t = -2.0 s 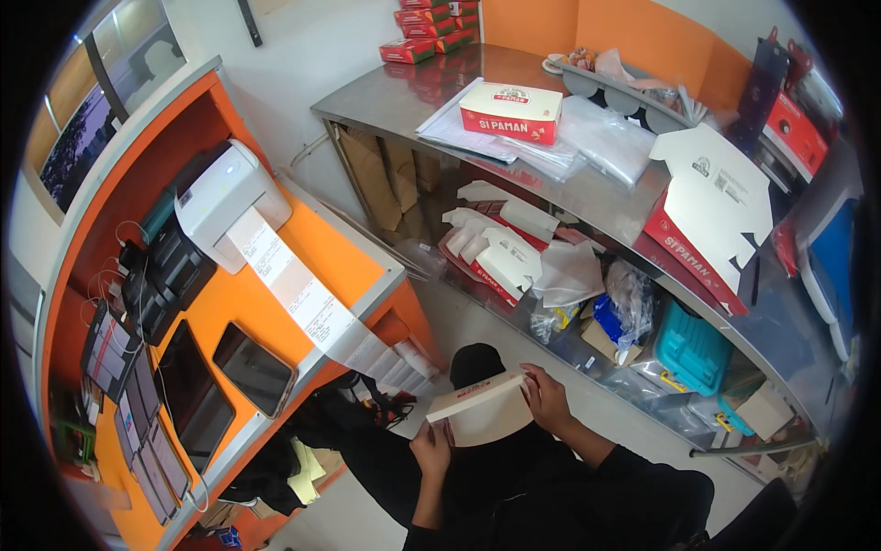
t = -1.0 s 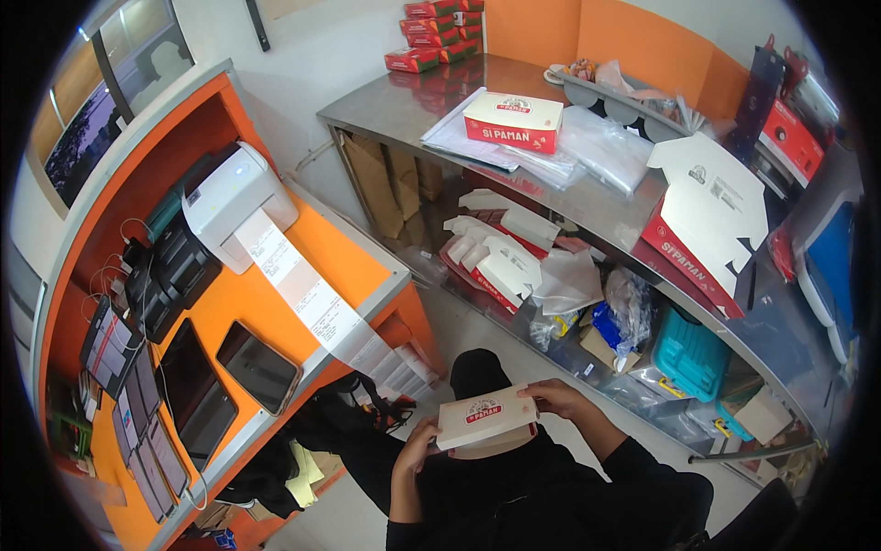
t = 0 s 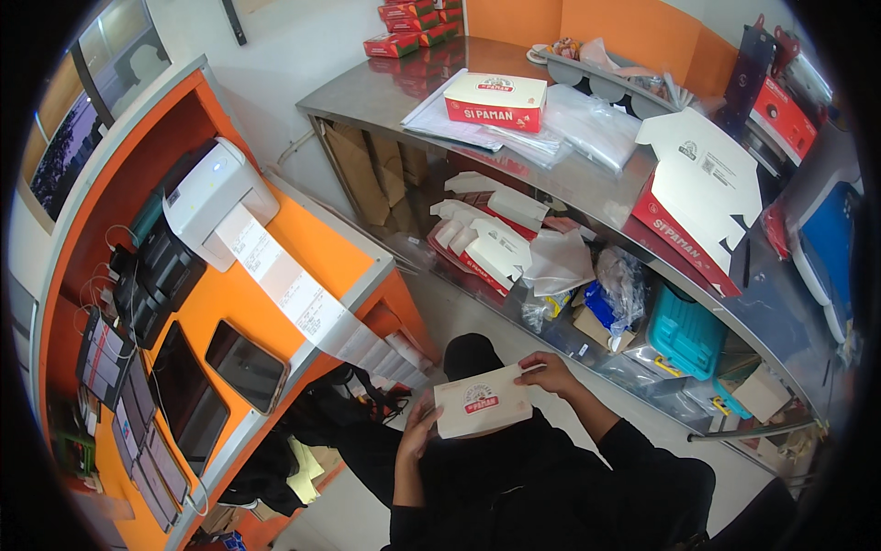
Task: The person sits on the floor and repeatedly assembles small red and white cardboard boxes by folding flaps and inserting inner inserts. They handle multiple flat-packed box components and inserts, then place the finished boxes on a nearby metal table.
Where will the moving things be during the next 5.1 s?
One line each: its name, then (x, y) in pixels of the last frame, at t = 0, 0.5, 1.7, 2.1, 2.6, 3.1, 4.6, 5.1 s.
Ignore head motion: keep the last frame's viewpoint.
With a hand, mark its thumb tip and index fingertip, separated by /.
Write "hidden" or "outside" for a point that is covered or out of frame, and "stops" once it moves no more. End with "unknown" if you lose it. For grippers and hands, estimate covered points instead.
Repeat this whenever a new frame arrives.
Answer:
red and white cardboard box: (483, 402) (478, 404) (340, 415) hidden hidden hidden hidden hidden
red and white cardboard box: (695, 193) (695, 193) (695, 193) (695, 193) (697, 185) (685, 170) (451, 412) (459, 413)
left hand: (440, 408)/(434, 395) (457, 410)/(438, 367) (316, 436)/(317, 442) (377, 404)/(381, 403) (370, 419)/(370, 411) (366, 417)/(367, 410) (426, 422)/(427, 411) (441, 423)/(445, 421)
right hand: (516, 382)/(523, 365) (485, 408)/(464, 363) (476, 404)/(467, 399) (644, 242)/(670, 218) (675, 238)/(687, 232) (655, 220)/(664, 218) (503, 358)/(485, 380) (479, 401)/(486, 401)

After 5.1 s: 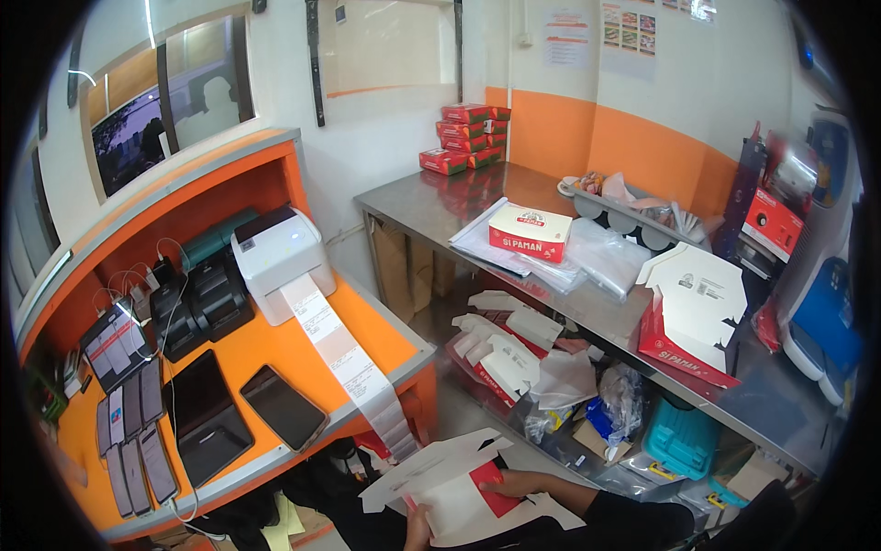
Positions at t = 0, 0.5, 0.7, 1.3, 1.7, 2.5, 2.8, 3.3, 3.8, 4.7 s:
red and white cardboard box: (461, 493) (451, 479) (433, 481) (431, 487) (429, 491) (492, 513) (484, 503) (494, 482) (496, 481) (512, 487)
left hand: (441, 501)/(443, 503) (491, 489)/(496, 494) (472, 479)/(480, 476) (468, 472)/(471, 469) (470, 474)/(471, 465) (484, 502)/(495, 497) (477, 500)/(484, 494) (504, 531)/(477, 503) (501, 526)/(492, 503) (518, 533)/(519, 506)
right hand: (480, 487)/(484, 490) (492, 464)/(484, 486) (518, 452)/(505, 465) (493, 474)/(485, 465) (490, 475)/(483, 467) (499, 496)/(479, 484) (493, 503)/(470, 487) (497, 477)/(497, 464) (500, 479)/(497, 466) (507, 471)/(505, 444)

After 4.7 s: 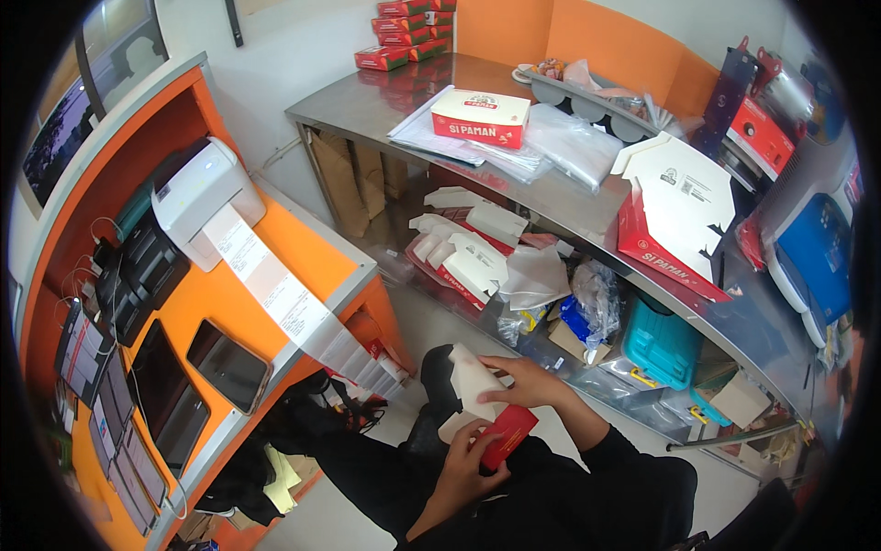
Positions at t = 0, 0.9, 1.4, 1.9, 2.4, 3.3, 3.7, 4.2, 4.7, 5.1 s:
red and white cardboard box: (489, 416) (480, 423) (472, 412) (470, 418) (449, 402) (455, 400) (458, 400) (458, 394) (436, 389) (432, 398)
left hand: (503, 464)/(499, 435) (437, 414)/(430, 404) (432, 405)/(425, 394) (426, 417)/(414, 416) (401, 422)/(399, 418) (400, 404)/(413, 411) (416, 411)/(417, 411) (437, 419)/(414, 395) (450, 416)/(414, 381) (441, 420)/(404, 386)
right hand: (482, 393)/(477, 361) (479, 380)/(473, 365) (468, 377)/(455, 374) (477, 369)/(472, 359) (495, 381)/(485, 367) (483, 380)/(485, 371) (484, 382)/(487, 366) (489, 381)/(490, 366) (447, 412)/(424, 375) (461, 386)/(439, 386)

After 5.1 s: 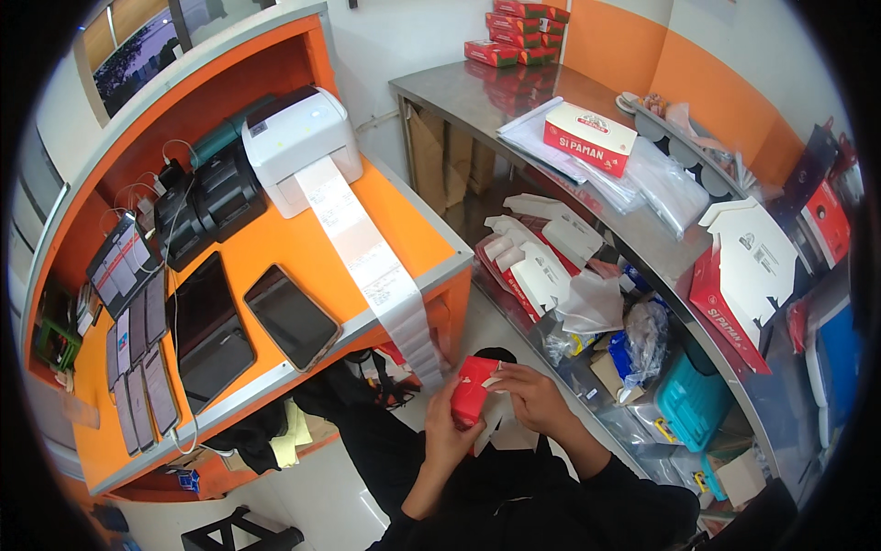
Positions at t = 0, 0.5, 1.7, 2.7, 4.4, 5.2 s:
red and white cardboard box: (482, 397) (476, 406) (455, 399) (446, 395) (484, 429) (478, 429)
left hand: (482, 420)/(459, 379) (486, 431)/(455, 379) (384, 369)/(409, 359) (406, 394)/(434, 378) (491, 462)/(460, 385) (484, 464)/(452, 385)
right hand: (513, 392)/(493, 387) (500, 406)/(492, 392) (524, 444)/(494, 379) (485, 417)/(471, 379) (513, 449)/(493, 413) (501, 451)/(473, 417)

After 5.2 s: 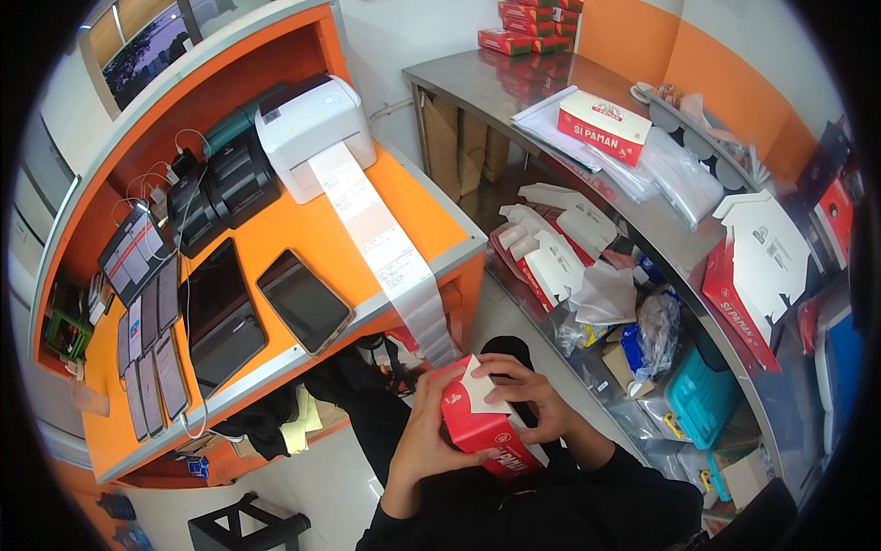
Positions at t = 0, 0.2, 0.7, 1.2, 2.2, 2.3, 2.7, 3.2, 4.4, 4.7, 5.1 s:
red and white cardboard box: (489, 416) (488, 418) (469, 418) (466, 386) (406, 425) (385, 396) hidden hidden hidden hidden hidden
red and white cardboard box: (756, 271) (756, 271) (756, 271) (756, 271) (756, 271) (756, 271) (756, 271) (768, 274) (501, 394) (452, 363) (487, 434)
left hand: (493, 452)/(464, 371) (497, 458)/(469, 373) (444, 392)/(427, 357) (454, 400)/(457, 380) (366, 425)/(361, 419) (349, 406)/(347, 403) (408, 363)/(402, 366) (444, 390)/(449, 390) (456, 413)/(450, 390) (463, 414)/(457, 396) (444, 416)/(441, 396)
right hand: (510, 439)/(483, 404) (518, 444)/(490, 417) (488, 424)/(481, 346) (489, 415)/(487, 334) (481, 447)/(468, 428) (492, 434)/(482, 412) (713, 292)/(730, 272) (728, 286)/(738, 294) (545, 393)/(535, 390) (556, 375)/(508, 390) (525, 405)/(497, 376)

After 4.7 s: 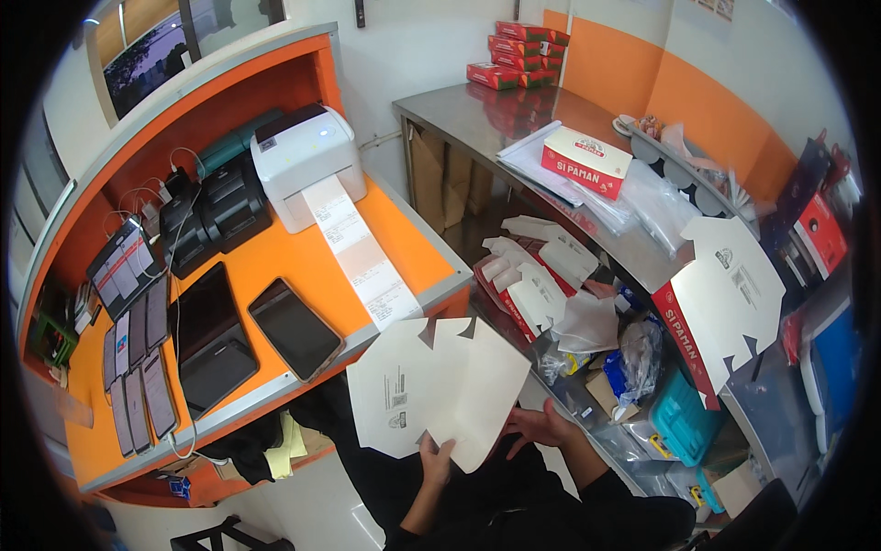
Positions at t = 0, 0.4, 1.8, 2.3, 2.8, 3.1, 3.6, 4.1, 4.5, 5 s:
red and white cardboard box: (438, 391) (474, 460) (444, 414) (449, 424) (441, 428) (436, 430) (443, 435) (455, 410) (499, 423) (499, 415)
left hand: (449, 441)/(443, 424) (430, 444)/(427, 424) (482, 414)/(488, 409) (481, 414)/(485, 414) (475, 414)/(482, 409) (476, 418)/(477, 415) (482, 420)/(486, 414) (509, 428)/(495, 418) (487, 441)/(491, 434) (504, 461)/(491, 431)
right hand: (541, 401)/(493, 417) (511, 431)/(483, 403) (504, 418)/(517, 390) (512, 416)/(499, 414) (506, 415)/(496, 410) (505, 419)/(491, 416) (508, 420)/(494, 414) (518, 412)/(508, 405) (515, 420)/(509, 397) (509, 421)/(512, 404)

